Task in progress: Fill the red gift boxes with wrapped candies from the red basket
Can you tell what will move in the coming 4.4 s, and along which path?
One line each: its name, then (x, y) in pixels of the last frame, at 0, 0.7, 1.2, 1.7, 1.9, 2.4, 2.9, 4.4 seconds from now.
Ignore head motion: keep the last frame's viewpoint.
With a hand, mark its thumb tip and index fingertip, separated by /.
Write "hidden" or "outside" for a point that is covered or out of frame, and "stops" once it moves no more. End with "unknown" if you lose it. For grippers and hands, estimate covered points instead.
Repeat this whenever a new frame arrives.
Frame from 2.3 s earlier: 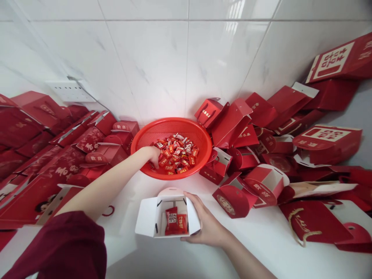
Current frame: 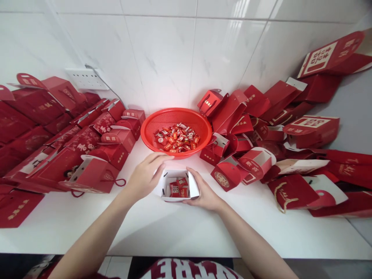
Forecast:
small red gift box with slotted flaps: (177, 186) (178, 179) (178, 181) (180, 179) (179, 182) (170, 182) (145, 196) (24, 205)
left hand: (163, 165)/(172, 158) (169, 202)/(165, 163) (170, 193)/(172, 172) (171, 187)/(169, 162) (167, 185)/(171, 163) (181, 197)/(179, 175) (148, 211)/(148, 190) (55, 199)/(35, 192)
right hand: (184, 204)/(188, 168) (189, 203)/(192, 162) (182, 209)/(181, 173) (183, 182)/(192, 160) (184, 187)/(182, 172) (185, 190)/(178, 178) (192, 190)/(186, 181) (190, 192)/(183, 186)

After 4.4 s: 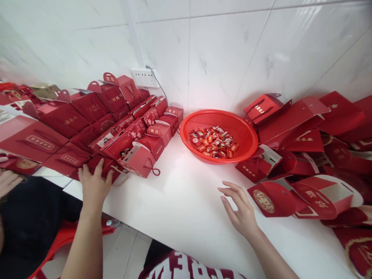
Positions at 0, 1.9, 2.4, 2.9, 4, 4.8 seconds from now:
small red gift box with round gold emblem: (274, 198) (274, 198) (274, 198) (274, 198) (272, 194) (215, 191)
right hand: (225, 198)/(219, 190) (223, 200)/(217, 193) (223, 199)/(217, 192) (224, 199)/(218, 193) (277, 200)/(284, 187) (233, 221)/(226, 211)

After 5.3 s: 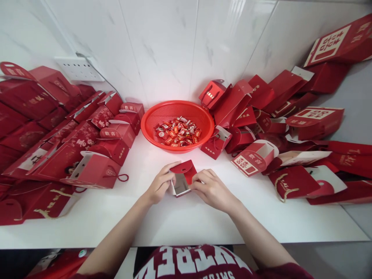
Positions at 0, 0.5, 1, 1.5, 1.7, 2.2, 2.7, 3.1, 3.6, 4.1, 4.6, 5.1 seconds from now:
small red gift box with round gold emblem: (183, 178) (185, 183) (187, 180) (186, 182) (185, 185) (187, 185) (189, 185) (177, 171) stops
dark red and white wrapped candy: hidden hidden hidden hidden hidden hidden hidden hidden hidden hidden (176, 130) (182, 146)
left hand: (173, 183)/(175, 187) (188, 200)/(185, 169) (186, 199)/(176, 162) (184, 194)/(192, 180) (185, 196)/(191, 176) (185, 199)/(184, 166) (191, 206)/(178, 161) (177, 185)/(170, 155) (176, 182)/(165, 151) (175, 181)/(166, 152) stops
right hand: (193, 189)/(191, 189) (187, 195)/(186, 183) (203, 174)/(202, 173) (199, 176)/(200, 181) (199, 181)/(197, 182) (191, 183)/(187, 164) (201, 162)/(193, 176) (211, 147)/(208, 153) (171, 140)/(171, 140) (173, 127)/(175, 125) (177, 138)/(171, 131) (183, 139)/(179, 144)

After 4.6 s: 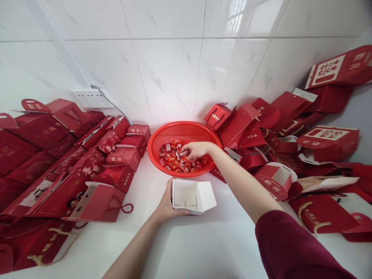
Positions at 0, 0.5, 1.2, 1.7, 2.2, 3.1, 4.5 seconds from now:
dark red and white wrapped candy: (185, 153) (194, 174) (194, 207) (194, 208) (195, 208) (195, 206) hidden
orange-red wrapped candy with gold print: hidden hidden hidden hidden (176, 150) (187, 176) (184, 199)
right hand: (187, 162)/(180, 154) (196, 167)/(191, 170) (179, 174)/(168, 162) (180, 167)/(176, 162) (176, 153)/(174, 156) (185, 162)/(182, 171) (187, 162)/(182, 161)

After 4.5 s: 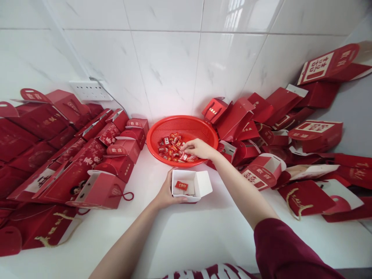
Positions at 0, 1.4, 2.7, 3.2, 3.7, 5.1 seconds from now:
small red gift box with round gold emblem: (185, 186) (193, 198) (186, 213) (141, 244) outside hidden
orange-red wrapped candy with gold print: (181, 186) (190, 192) hidden hidden hidden hidden
red and white wrapped candy: (185, 157) (189, 201) hidden hidden hidden hidden
left hand: (187, 200)/(178, 169) (184, 216)/(177, 187) (186, 207)/(188, 189) (151, 247)/(144, 219) (2, 278)/outside unknown
right hand: (184, 152)/(180, 152) (208, 230)/(207, 186) (194, 222)/(186, 210) (199, 221)/(192, 211) (197, 224)/(189, 216) (244, 205)/(239, 194)

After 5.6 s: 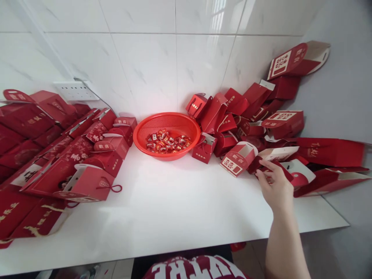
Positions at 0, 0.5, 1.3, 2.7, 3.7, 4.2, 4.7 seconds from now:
red gift box with cream label and cord handle: (239, 158) (228, 186) (172, 197) (173, 188) (172, 188) (170, 187) (175, 187)
right hand: (258, 171)/(263, 161) (232, 191)/(232, 189) (176, 199)/(175, 202) (190, 183)/(182, 186) (181, 200)/(178, 201) (173, 179)/(163, 168) (174, 172)/(169, 175)

